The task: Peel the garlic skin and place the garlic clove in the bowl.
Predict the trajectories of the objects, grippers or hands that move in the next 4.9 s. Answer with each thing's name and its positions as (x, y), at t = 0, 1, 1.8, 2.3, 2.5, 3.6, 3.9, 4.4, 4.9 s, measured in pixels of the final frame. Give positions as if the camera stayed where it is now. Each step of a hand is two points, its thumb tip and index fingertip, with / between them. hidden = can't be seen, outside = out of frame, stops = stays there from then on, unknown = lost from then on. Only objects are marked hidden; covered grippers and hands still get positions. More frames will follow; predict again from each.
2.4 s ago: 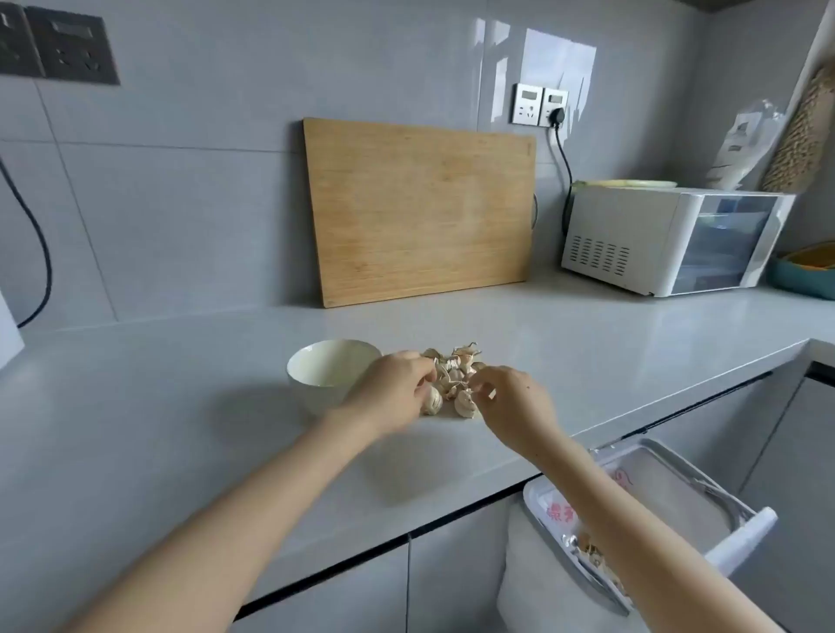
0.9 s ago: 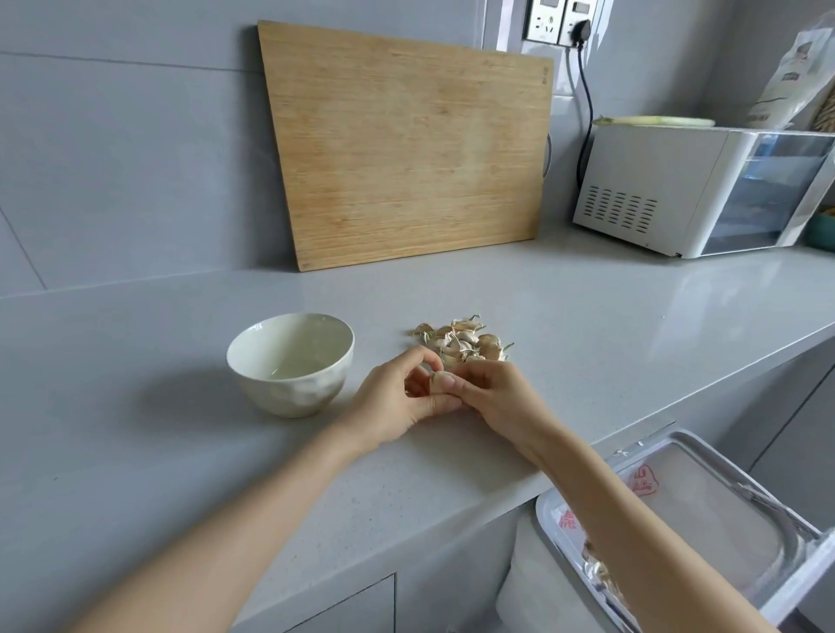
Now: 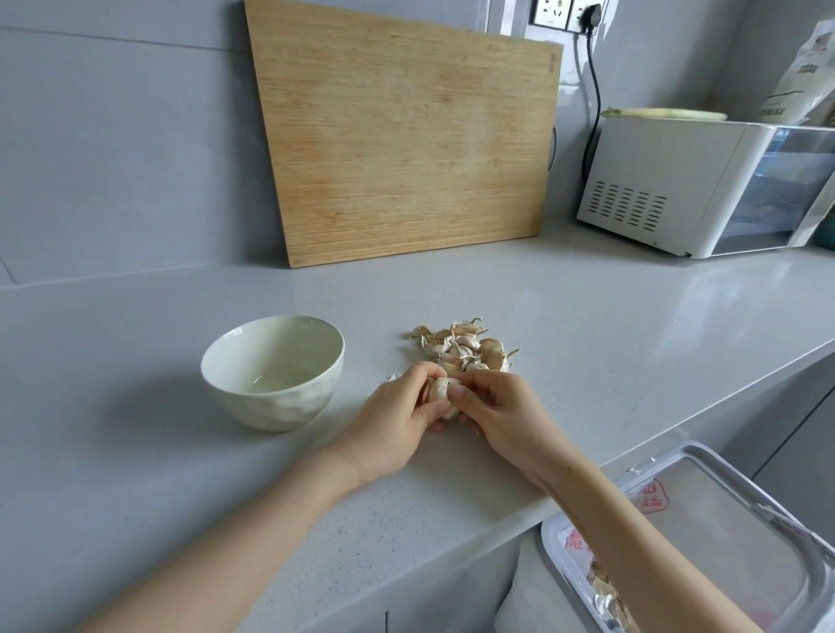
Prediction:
garlic clove: (441, 390) (464, 376) (449, 362) (399, 321) (336, 326) (300, 368) stops
garlic clove: hidden hidden (428, 398) (428, 398) (428, 398) (444, 387) (432, 391) (427, 392) (424, 395)
papery garlic skin scraps: hidden hidden (461, 401) (437, 441) stops
left hand: (444, 395)/(449, 378) (433, 377)/(435, 351) (437, 345)/(443, 372) (388, 373)/(395, 396) (381, 373)/(383, 400) (439, 381)/(429, 374) (443, 401)/(434, 385) (435, 399)/(439, 389) (417, 379)/(415, 376)
right hand: (447, 385)/(438, 399) (469, 378)/(462, 364) (460, 371)/(453, 344) (402, 314)/(409, 323) (332, 322)/(341, 326) (430, 401)/(427, 376) (445, 393)/(431, 386) (431, 379)/(421, 387) (452, 390)/(432, 368)

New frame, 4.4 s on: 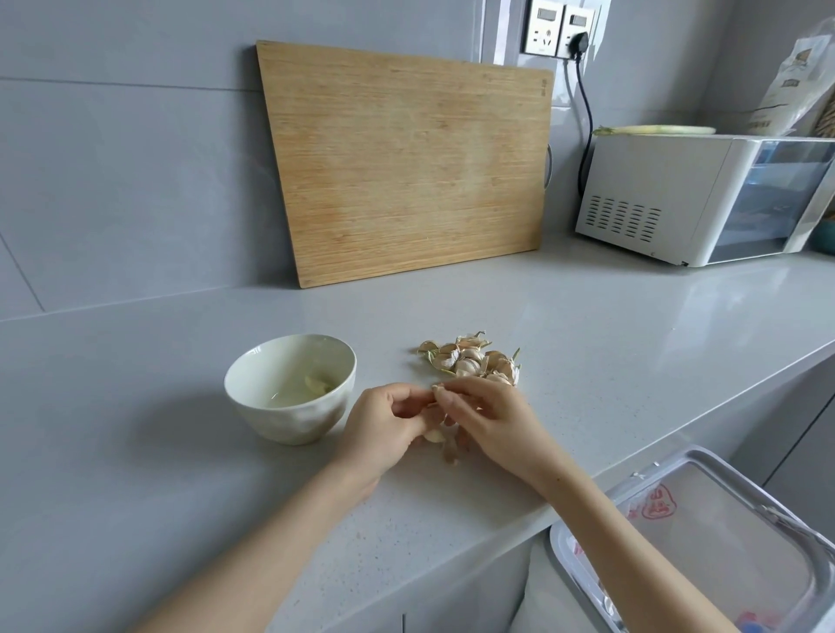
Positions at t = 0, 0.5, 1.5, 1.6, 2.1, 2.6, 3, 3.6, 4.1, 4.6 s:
pale green ceramic bowl: (291, 386) (291, 386) (291, 386) (291, 386) (304, 387) (341, 370) (374, 364) (365, 357) stops
garlic clove: (436, 403) (433, 406) (458, 385) (460, 377) (375, 351) (342, 374) hidden hidden hidden hidden
sprouted garlic clove: (434, 435) (434, 435) (434, 435) (434, 435) (434, 435) (434, 435) (434, 435) (428, 422) (423, 412) (429, 408)
left hand: (444, 411)/(447, 401) (426, 391)/(424, 389) (427, 383)/(405, 421) (442, 387)/(409, 416) (238, 309)/(239, 328) (278, 308)/(298, 314) (328, 313)/(338, 314) (396, 396)/(403, 406) (417, 394)/(427, 415) (432, 405)/(432, 420)
right hand: (439, 391)/(430, 399) (459, 401)/(440, 380) (451, 380)/(442, 382) (455, 376)/(442, 375) (383, 350)/(384, 363) (410, 330)/(398, 343) (454, 404)/(456, 419) (419, 404)/(414, 390) (426, 412)/(440, 421) (429, 396)/(439, 414)

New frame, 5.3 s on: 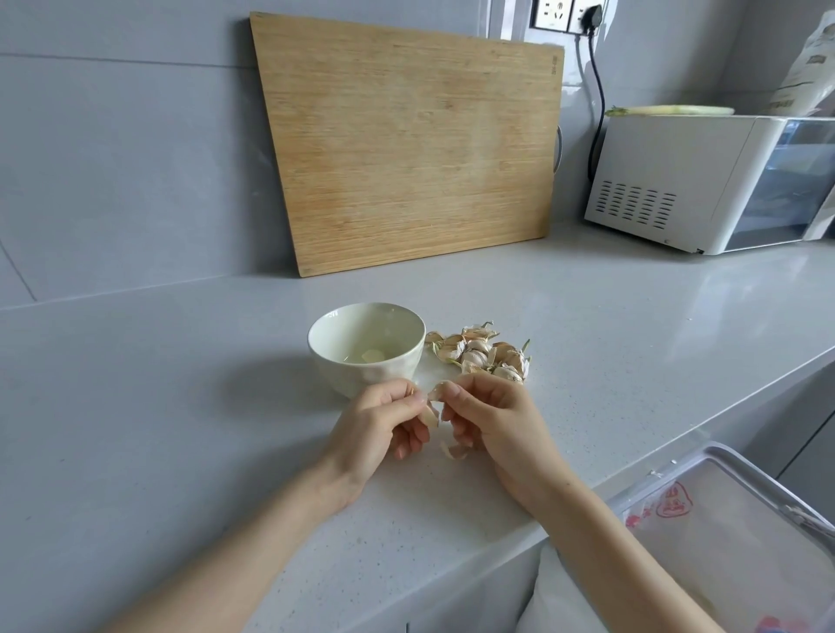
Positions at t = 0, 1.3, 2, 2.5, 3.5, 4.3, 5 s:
left hand: (431, 393)/(431, 422) (424, 397)/(433, 416) (452, 420)/(448, 385) (426, 369)/(439, 405) (444, 381)/(444, 412) (433, 375)/(437, 394) (431, 375)/(446, 380)
right hand: (441, 385)/(436, 401) (441, 401)/(441, 406) (450, 383)/(444, 398) (442, 390)/(433, 395) (439, 388)/(438, 410) (432, 394)/(434, 419) (443, 396)/(448, 422)

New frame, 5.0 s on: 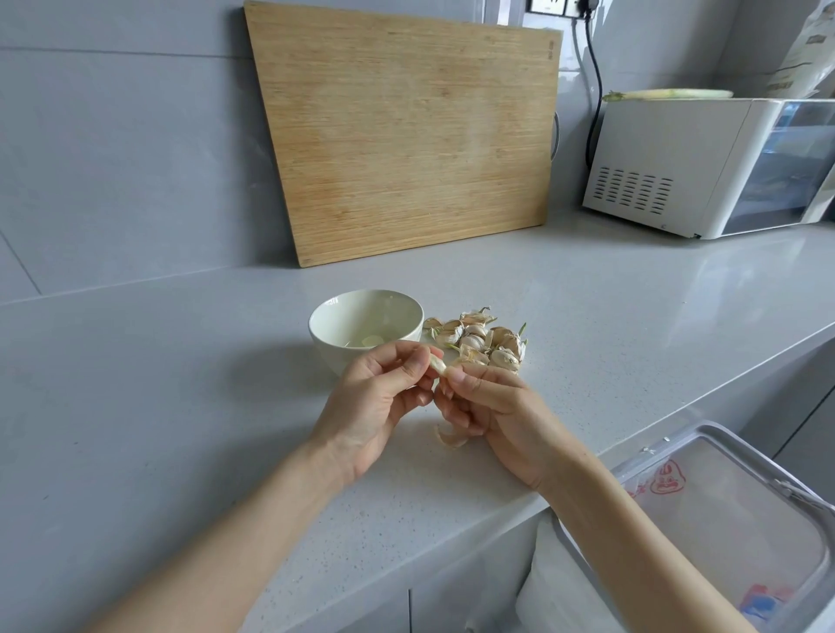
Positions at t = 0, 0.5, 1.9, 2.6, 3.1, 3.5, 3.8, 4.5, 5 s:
sprouted garlic clove: (437, 365) (440, 368) (436, 374) (439, 374) (438, 376) (439, 376) (438, 379) (441, 392) (442, 381)
left hand: (428, 356)/(444, 361) (434, 364)/(441, 367) (434, 371)/(434, 374) (426, 372)/(426, 373) (431, 371)/(429, 372) (439, 376)/(432, 381) (428, 367)/(426, 372) (434, 377)/(434, 383) (427, 372)/(429, 371)
right hand: (441, 376)/(445, 401) (438, 374)/(446, 402) (439, 370)/(440, 383) (449, 368)/(429, 373) (443, 389)/(428, 374) (440, 379)/(441, 383) (453, 373)/(439, 376) (452, 368)/(452, 382) (466, 388)/(468, 403)

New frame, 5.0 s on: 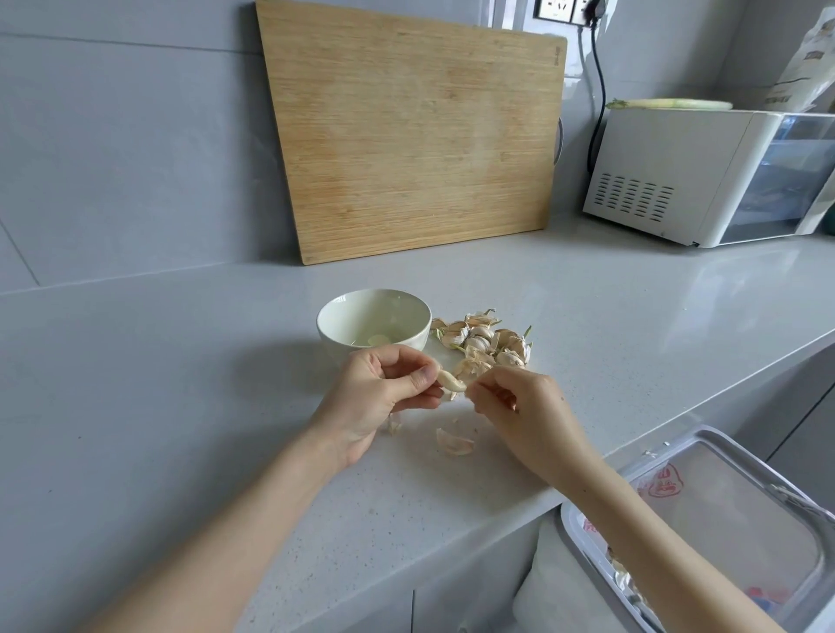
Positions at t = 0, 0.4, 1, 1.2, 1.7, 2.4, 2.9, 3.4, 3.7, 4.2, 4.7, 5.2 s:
sprouted garlic clove: (450, 381) (447, 379) (452, 380) (451, 377) (455, 376) (446, 369) (458, 366) (442, 381) (444, 387) (448, 389) (449, 394) (443, 374)
left hand: (436, 372)/(438, 372) (435, 369)/(438, 366) (447, 374)/(446, 372) (444, 372)/(449, 372) (450, 360)/(442, 393) (425, 353)/(417, 380) (445, 365)/(457, 355) (449, 359)/(445, 371) (445, 365)/(443, 377) (442, 365)/(450, 377) (448, 371)/(453, 385) (430, 356)/(440, 357)
right hand: (473, 389)/(475, 404) (454, 394)/(445, 393) (446, 392)/(456, 406) (444, 384)/(464, 408) (455, 377)/(455, 393) (449, 376)/(444, 386) (467, 374)/(446, 370) (446, 381)/(439, 385) (457, 383)/(446, 398) (471, 383)/(464, 397) (459, 382)/(453, 400) (472, 384)/(462, 388)

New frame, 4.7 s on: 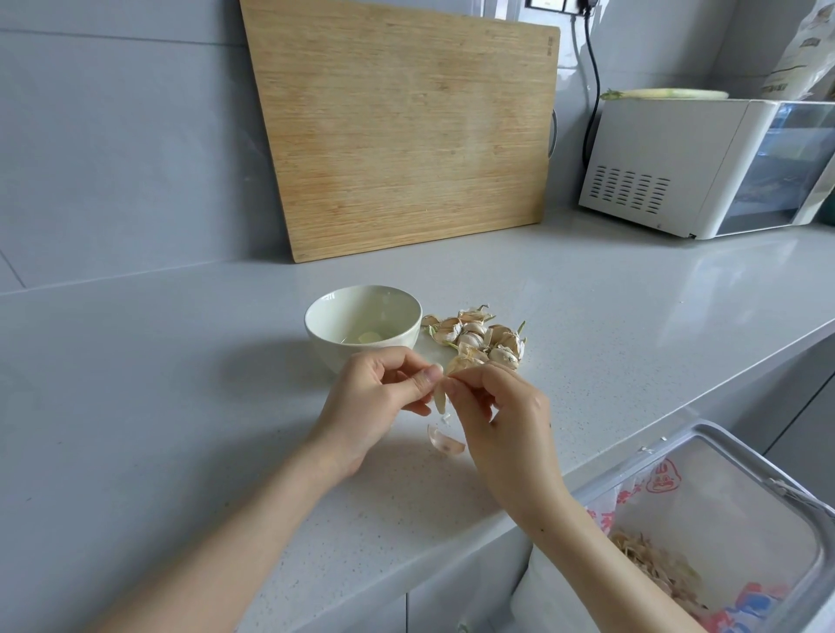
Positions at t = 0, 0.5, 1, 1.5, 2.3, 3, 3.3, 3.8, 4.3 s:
sprouted garlic clove: (440, 393) (433, 372) (441, 371) (451, 367) (441, 372) (455, 358) (452, 358) (400, 306) hidden
left hand: (438, 369)/(443, 383) (420, 354)/(430, 355) (441, 353)/(430, 389) (429, 354)/(436, 386) (430, 363)/(437, 389) (450, 392)/(435, 403) (421, 337)/(432, 368) (382, 282)/(376, 319) (362, 285)/(342, 316)
right hand: (450, 380)/(444, 399) (464, 382)/(453, 386) (438, 366)/(438, 400) (456, 364)/(451, 393) (449, 360)/(453, 400) (464, 348)/(458, 388) (462, 345)/(459, 385) (490, 383)/(457, 374) (479, 364)/(487, 373)

